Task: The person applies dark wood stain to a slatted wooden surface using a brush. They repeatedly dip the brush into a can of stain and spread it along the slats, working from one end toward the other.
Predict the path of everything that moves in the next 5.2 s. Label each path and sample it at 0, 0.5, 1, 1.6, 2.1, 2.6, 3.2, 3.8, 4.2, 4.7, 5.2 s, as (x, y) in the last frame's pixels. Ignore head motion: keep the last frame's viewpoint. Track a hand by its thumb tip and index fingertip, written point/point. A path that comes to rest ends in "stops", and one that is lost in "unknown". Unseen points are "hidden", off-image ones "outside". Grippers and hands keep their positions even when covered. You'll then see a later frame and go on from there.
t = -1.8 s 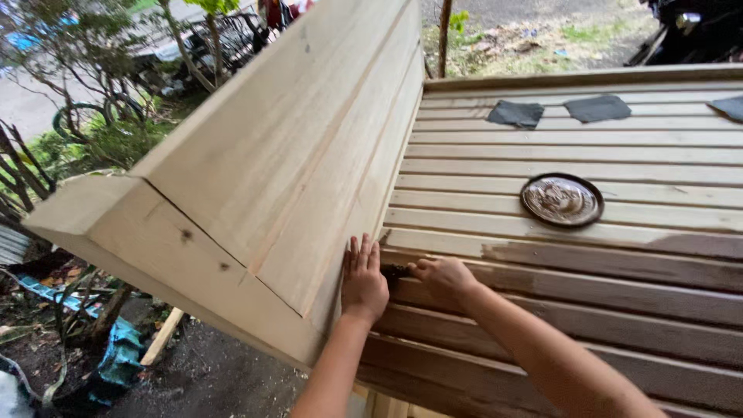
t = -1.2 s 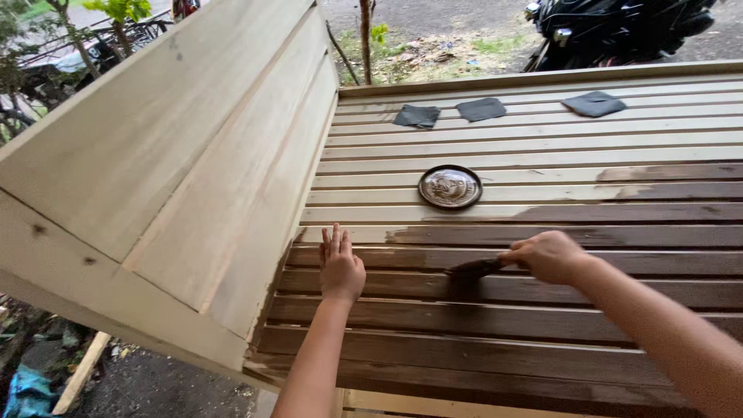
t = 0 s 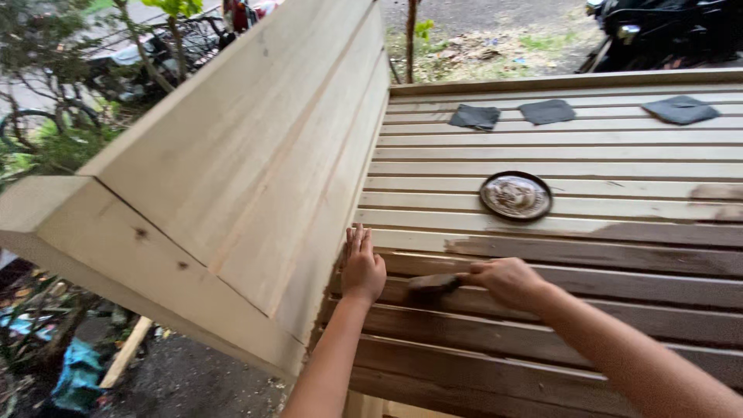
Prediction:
paintbrush with orange and black handle: (447, 282) (513, 240) (424, 237) (504, 230) (399, 247) (379, 240) (382, 251) (497, 258) (386, 246) (509, 248) (512, 228)
left hand: (373, 255)/(366, 230) (379, 250)/(372, 224) (360, 251)/(355, 227) (371, 246)/(366, 222) (357, 251)/(349, 228) (355, 238)/(349, 223) (350, 239)/(347, 225) (363, 230)/(359, 216) (358, 227)/(355, 214) (378, 227)/(374, 216) (371, 229)/(366, 218)
right hand: (486, 279)/(455, 274) (530, 240)/(529, 233) (419, 221)/(424, 231) (491, 217)/(504, 226) (405, 227)/(408, 236) (392, 229)/(391, 231) (394, 237)/(393, 239) (492, 227)/(494, 232) (391, 251)/(388, 246) (522, 246)/(520, 243) (514, 219)/(510, 218)

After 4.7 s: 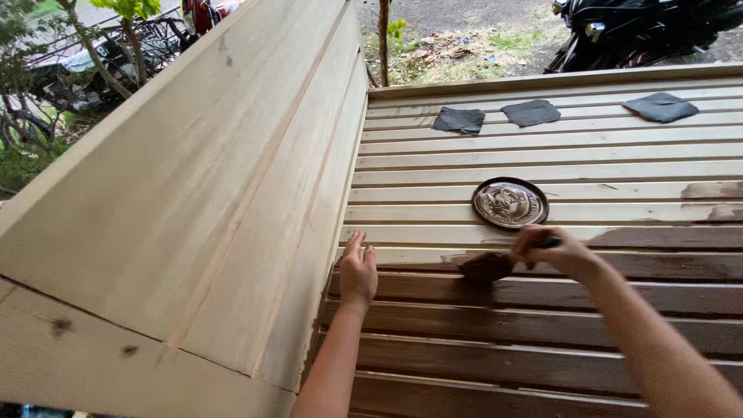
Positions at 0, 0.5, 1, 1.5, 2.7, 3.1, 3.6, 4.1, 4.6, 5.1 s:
paintbrush with orange and black handle: (506, 259) (509, 238) (375, 265) (389, 260) (450, 248) (406, 235) (574, 255) (494, 254) (621, 274) (679, 254)
left hand: (367, 245)/(362, 232) (360, 248)/(353, 235) (328, 255)/(324, 241) (328, 252)/(325, 239) (345, 245)/(341, 234) (341, 243)/(338, 231) (370, 240)/(366, 228) (389, 237)/(387, 226) (423, 241)/(417, 229) (506, 243)/(493, 231)
right hand: (520, 257)/(517, 253) (511, 229)/(506, 227) (392, 269)/(388, 263) (401, 267)/(394, 260) (438, 235)/(448, 246) (411, 218)/(413, 225) (545, 224)/(560, 232) (512, 235)/(509, 239) (610, 244)/(613, 256) (688, 228)/(694, 241)

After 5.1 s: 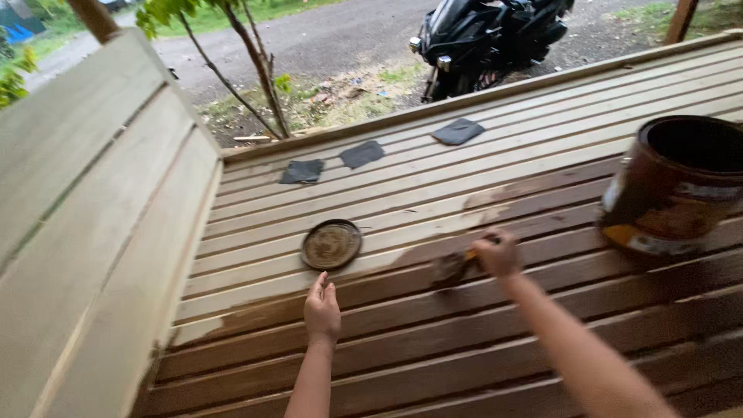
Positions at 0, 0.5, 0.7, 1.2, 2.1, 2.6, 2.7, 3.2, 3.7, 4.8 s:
paintbrush with orange and black handle: (464, 259) (460, 268) (413, 264) (443, 232) (609, 178) (660, 166) (647, 165) (678, 141) (737, 141) (728, 135)
round stain can lid: (331, 245) (331, 245) (331, 245) (336, 250) (507, 232) (511, 230) (511, 230) (536, 226) (548, 216) (548, 216)
left hand: (329, 283)/(323, 273) (343, 293)/(330, 284) (323, 292)/(309, 284) (309, 260)/(294, 258) (469, 223)/(454, 219) (475, 225)/(449, 221) (473, 225)/(446, 223) (502, 221)/(475, 223) (506, 213)/(478, 211) (504, 223)/(473, 213)
right hand: (465, 236)/(472, 245) (463, 249)/(467, 258) (417, 249)/(417, 252) (459, 221)/(461, 223) (646, 178)/(649, 175) (658, 166)/(653, 161) (648, 174)/(638, 165) (685, 126)/(686, 132) outside outside/(742, 113)

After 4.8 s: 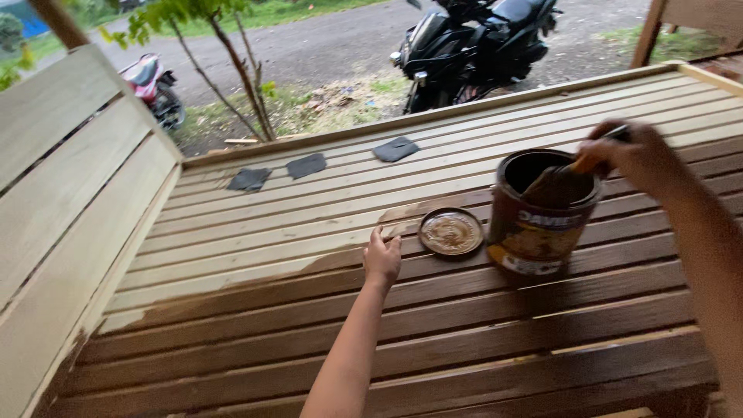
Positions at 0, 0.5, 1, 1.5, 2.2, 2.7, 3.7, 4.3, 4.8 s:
paintbrush with orange and black handle: (574, 170) (410, 220) (310, 261) (319, 269) (404, 235) (217, 274) (257, 276) (245, 288) (345, 264)
left hand: (398, 237)/(378, 227) (287, 268)/(275, 260) (244, 284)/(237, 276) (236, 288)/(233, 281) (232, 286)/(230, 280) (196, 296)/(191, 291) (176, 297)/(176, 291) (182, 290)/(183, 284) (202, 283)/(206, 278)
right hand: (586, 147)/(586, 151) (458, 201)/(443, 209) (321, 245)/(328, 252) (313, 252)/(322, 260) (401, 214)/(409, 218) (217, 263)/(224, 265) (259, 257)/(267, 268) (238, 286)/(238, 284) (346, 265)/(341, 258)

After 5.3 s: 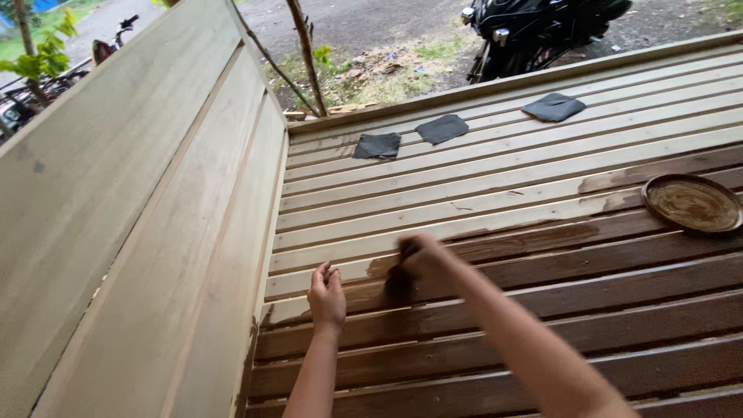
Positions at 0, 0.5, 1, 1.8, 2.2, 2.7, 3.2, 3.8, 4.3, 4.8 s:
paintbrush with orange and black handle: (403, 272) (484, 241) (462, 254) (576, 263) (633, 259) (504, 273) (656, 229) (480, 235) (646, 195) (548, 209)
left hand: (335, 270)/(331, 263) (347, 270)/(343, 264) (355, 269)/(352, 264) (457, 244)/(449, 238) (466, 243)/(459, 236) (424, 252)/(418, 246) (433, 246)/(430, 241) (428, 244)/(421, 239) (427, 245)/(422, 240) (422, 242)/(418, 237)
right hand: (406, 257)/(400, 257) (481, 243)/(474, 242) (475, 247)/(471, 237) (574, 255)/(574, 247) (615, 251)/(621, 247) (489, 261)/(494, 270) (665, 203)/(665, 204) (473, 235)/(475, 239) (646, 163)/(649, 168) (544, 187)/(553, 198)

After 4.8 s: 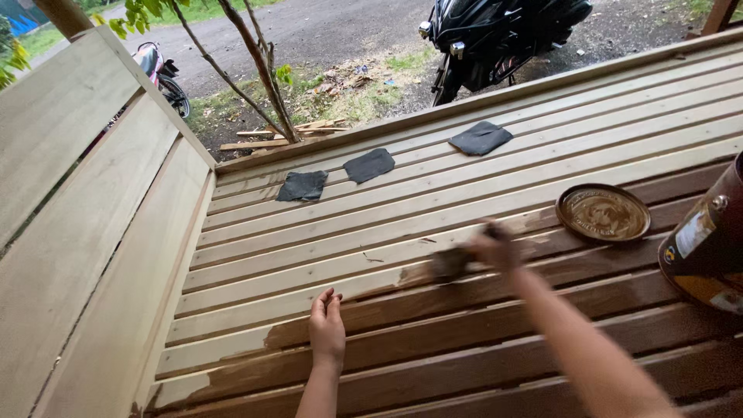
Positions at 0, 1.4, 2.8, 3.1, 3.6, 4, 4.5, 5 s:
paintbrush with orange and black handle: (467, 254) (463, 262) (555, 235) (452, 260) (496, 253) (523, 252) (550, 242) (334, 308)
left hand: (333, 298)/(333, 290) (347, 290)/(348, 283) (338, 287)/(339, 279) (316, 299)/(318, 291) (315, 298)/(320, 288) (345, 284)/(347, 277) (348, 282)/(349, 274) (278, 313)/(282, 306)
right hand: (461, 231)/(472, 242) (440, 263)/(442, 268) (560, 218)/(558, 224) (437, 259)/(440, 263) (480, 253)/(482, 254) (522, 274)/(520, 271) (535, 262)/(527, 259) (328, 299)/(330, 300)

